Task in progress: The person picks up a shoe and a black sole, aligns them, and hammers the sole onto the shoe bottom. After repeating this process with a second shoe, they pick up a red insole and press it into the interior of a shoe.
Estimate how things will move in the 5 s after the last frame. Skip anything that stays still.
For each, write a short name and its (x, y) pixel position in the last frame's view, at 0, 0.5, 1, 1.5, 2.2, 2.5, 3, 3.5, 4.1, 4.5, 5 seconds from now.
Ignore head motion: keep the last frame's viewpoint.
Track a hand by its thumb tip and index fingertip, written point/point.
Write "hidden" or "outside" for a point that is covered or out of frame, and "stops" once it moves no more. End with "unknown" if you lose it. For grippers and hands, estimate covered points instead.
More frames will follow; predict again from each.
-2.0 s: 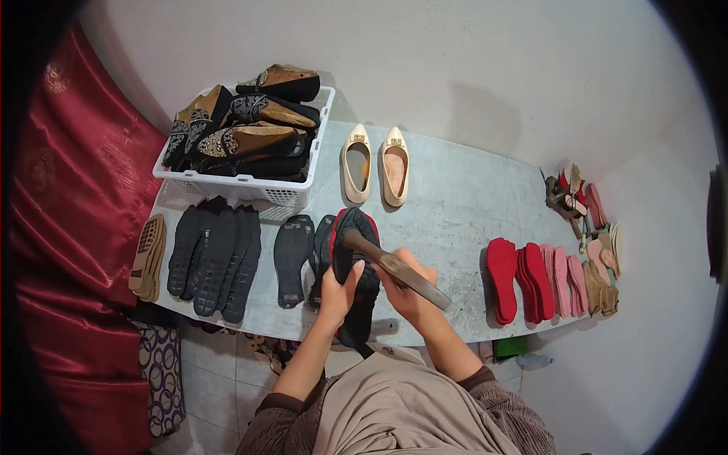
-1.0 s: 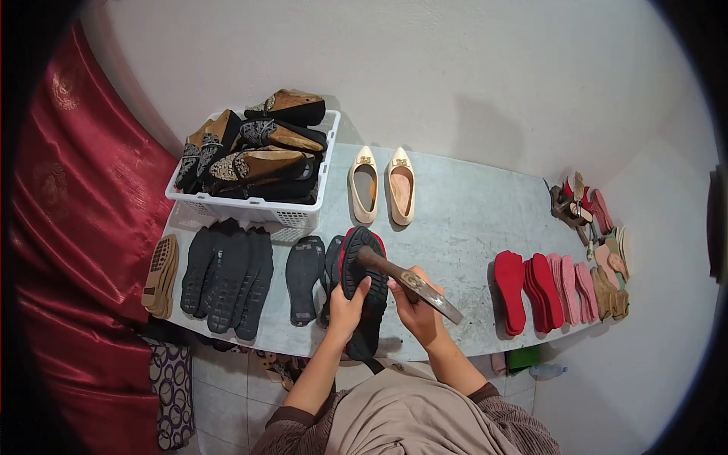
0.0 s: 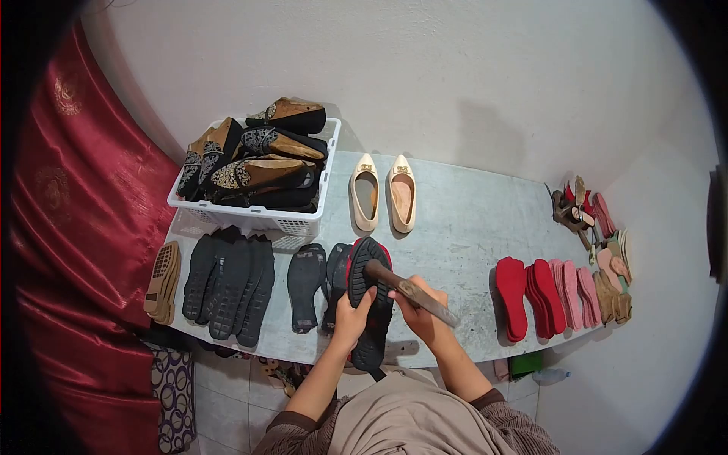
hammer with wooden handle: (414, 295) (416, 286) (416, 298) (427, 277) (417, 304) (426, 289) (415, 304) (424, 303) (409, 324) (418, 306) (406, 315)
black sole with red insole attached: (370, 299) (373, 299) (370, 297) (377, 297) (366, 297) (365, 297) (365, 295) (367, 299) (361, 296) (361, 293) (348, 284)
left hand: (371, 288)/(373, 288) (378, 291)/(375, 290) (378, 294)/(372, 293) (387, 291)/(380, 287) (374, 292)/(368, 290) (374, 294)/(369, 289) (373, 293)/(367, 289) (374, 295)/(370, 291) (365, 295)/(362, 290) (363, 286)/(360, 284) (349, 279)/(350, 273)
right hand: (392, 291)/(403, 293) (395, 281)/(405, 281) (393, 291)/(406, 292) (407, 269)/(415, 270) (387, 297)/(398, 294) (398, 279)/(408, 278) (393, 301)/(403, 296) (400, 300)/(414, 298) (381, 318)/(392, 312) (394, 303)/(409, 302) (381, 312)/(395, 310)

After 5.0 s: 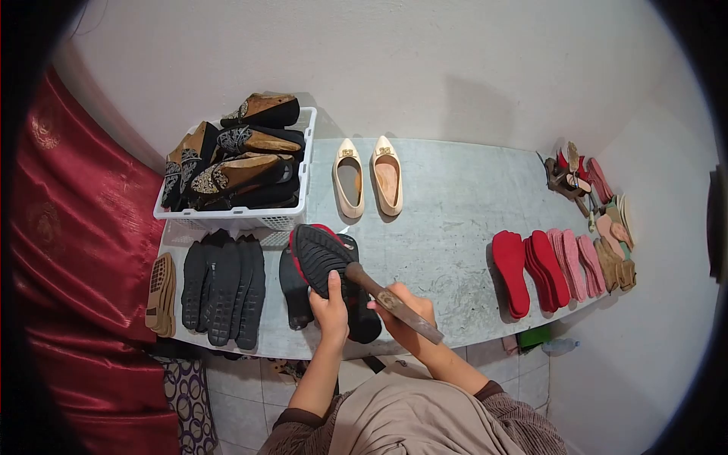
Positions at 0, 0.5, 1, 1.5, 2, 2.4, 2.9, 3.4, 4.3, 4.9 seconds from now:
hammer with wooden handle: (395, 306) (389, 310) (387, 334) (396, 334) (392, 326) (399, 322) (401, 324) (399, 324) (406, 329) (398, 337)
black sole with red insole attached: (334, 278) (315, 271) (312, 284) (305, 284) (311, 285) (316, 288) (318, 289) (331, 283) stops
left hand: (334, 272)/(336, 266) (309, 266)/(309, 259) (307, 277)/(308, 268) (289, 280)/(295, 272) (292, 278)/(303, 268) (297, 280)/(330, 268) (320, 286)/(335, 274) (340, 281)/(344, 271) (352, 287)/(330, 266) (354, 289)/(337, 269)
right hand: (367, 305)/(382, 301) (360, 314)/(378, 306) (363, 334)/(378, 330) (366, 335)/(380, 328) (366, 326)/(382, 321) (376, 325)/(392, 321) (378, 327)/(392, 322) (377, 326)/(391, 321) (385, 331)/(401, 326) (376, 340)/(388, 331)

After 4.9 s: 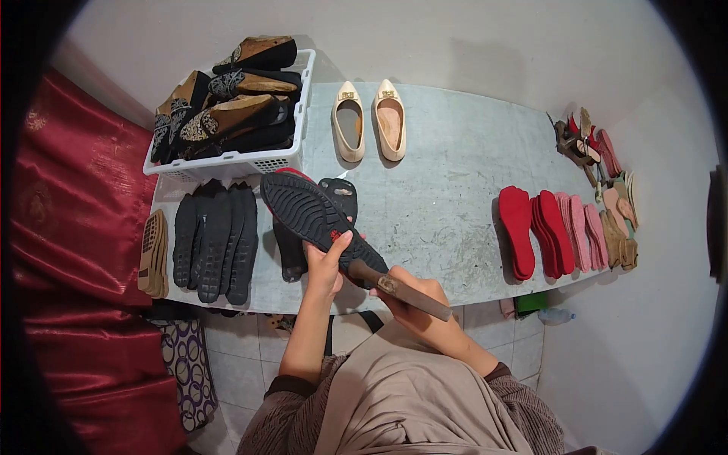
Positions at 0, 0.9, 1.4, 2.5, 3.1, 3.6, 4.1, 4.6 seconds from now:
hammer with wooden handle: (399, 291) (405, 284) (405, 280) (413, 252) (411, 258) (402, 247) (402, 232) (419, 240)
black sole with red insole attached: (323, 225) (350, 228) (361, 228) (366, 240) stops
left hand: (351, 236)/(333, 214) (377, 251)/(357, 223) (382, 260)/(359, 232) (368, 249)/(379, 240) (325, 235)/(379, 237) (339, 239)/(360, 232) (343, 242)/(370, 229) (344, 237)/(370, 239)
right hand: (374, 294)/(388, 284) (375, 281)/(388, 274) (372, 274)/(388, 267) (382, 250)/(392, 247) (376, 253)/(396, 251) (373, 242)/(387, 238) (370, 227)/(388, 222) (391, 232)/(403, 229)

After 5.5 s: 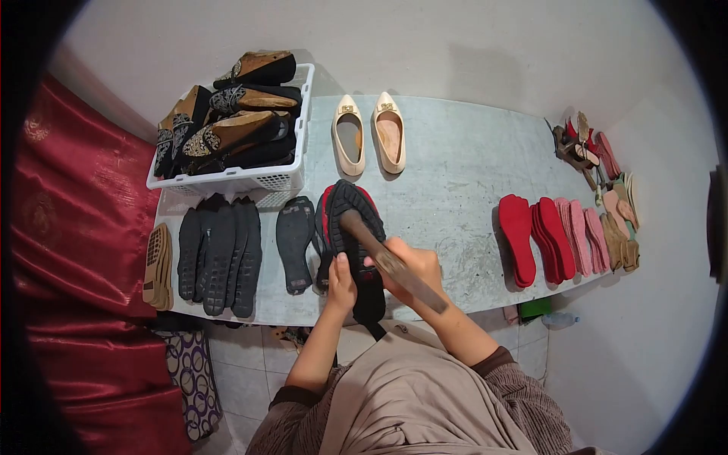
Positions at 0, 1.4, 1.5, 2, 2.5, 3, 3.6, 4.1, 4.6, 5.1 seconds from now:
hammer with wooden handle: (397, 266) (399, 270) (390, 272) (375, 283) (392, 269) (379, 282) (383, 295) (387, 303) stops
black sole with red insole attached: (357, 249) (341, 249) (341, 245) (340, 244) (338, 246) (338, 246) (336, 245) (333, 249) (334, 248) (333, 242)
left hand: (340, 254)/(359, 250) (320, 249)/(348, 239) (316, 247)/(341, 236) (313, 248)/(333, 241) (314, 245)/(349, 240) (311, 246)/(336, 242) (306, 248)/(350, 248) (305, 247)/(352, 253) (307, 242)/(351, 249) (302, 245)/(353, 253)
right hand: (368, 261)/(386, 256) (365, 260)/(384, 260) (363, 267)/(379, 264) (356, 276)/(367, 274) (361, 266)/(377, 266) (356, 282)/(368, 275) (364, 288)/(371, 286) (361, 301)/(375, 298) (365, 295)/(382, 294) (362, 305)/(378, 299)

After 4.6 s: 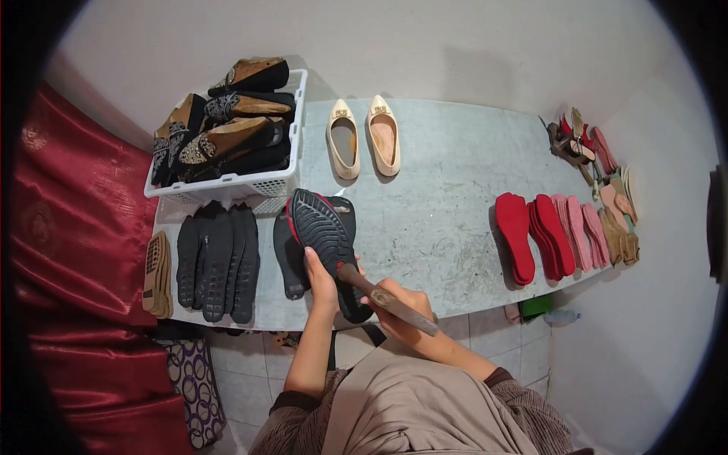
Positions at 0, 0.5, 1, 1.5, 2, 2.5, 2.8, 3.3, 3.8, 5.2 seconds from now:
hammer with wooden handle: (388, 301) (385, 303) (405, 310) (397, 314) (420, 323) (404, 308) (408, 294) (405, 247) (419, 263) (413, 275)
black sole with red insole attached: (331, 251) (330, 245) (319, 248) (308, 251) (303, 254) (322, 253) (331, 252) (354, 254) (318, 251) (335, 267)
right hand: (362, 297)/(380, 295) (360, 307)/(375, 301) (370, 312)/(388, 310) (365, 322)/(386, 316) (383, 326)/(398, 324) (371, 309)/(386, 308) (370, 291)/(386, 290) (365, 237)/(383, 240) (388, 246)/(400, 250) (379, 324)/(357, 319)

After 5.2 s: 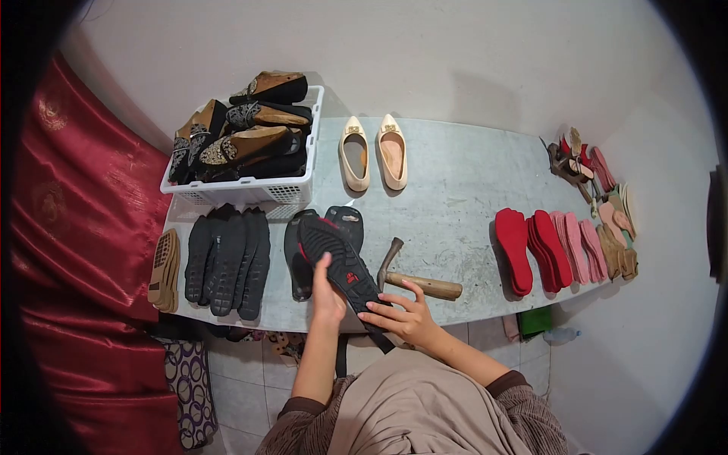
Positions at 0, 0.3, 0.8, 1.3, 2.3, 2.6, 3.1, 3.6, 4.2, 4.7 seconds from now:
black sole with red insole attached: (344, 268) (366, 281) (451, 229) (431, 171) (433, 155) stops
red insole: (553, 248) (553, 248) (553, 248) (553, 248) (553, 248) (553, 248) (553, 248) (551, 241) (561, 239) (565, 220)
left hand: (326, 255)/(340, 252) (335, 254)/(316, 244) (405, 200)/(412, 190) (432, 136)/(433, 129) (449, 156)/(450, 146) (459, 229)/(463, 225) (490, 254)/(497, 254) (543, 292)/(539, 270) (543, 290)/(537, 269) (511, 279)/(504, 281)
right hand: (384, 321)/(364, 314) (409, 325)/(390, 319) (492, 259)/(496, 234) (449, 192)/(451, 192) (446, 191)/(459, 177) (490, 285)/(503, 267) (542, 286)/(552, 271) (556, 266)/(568, 249) (567, 267)/(576, 252) (575, 252)/(576, 237)

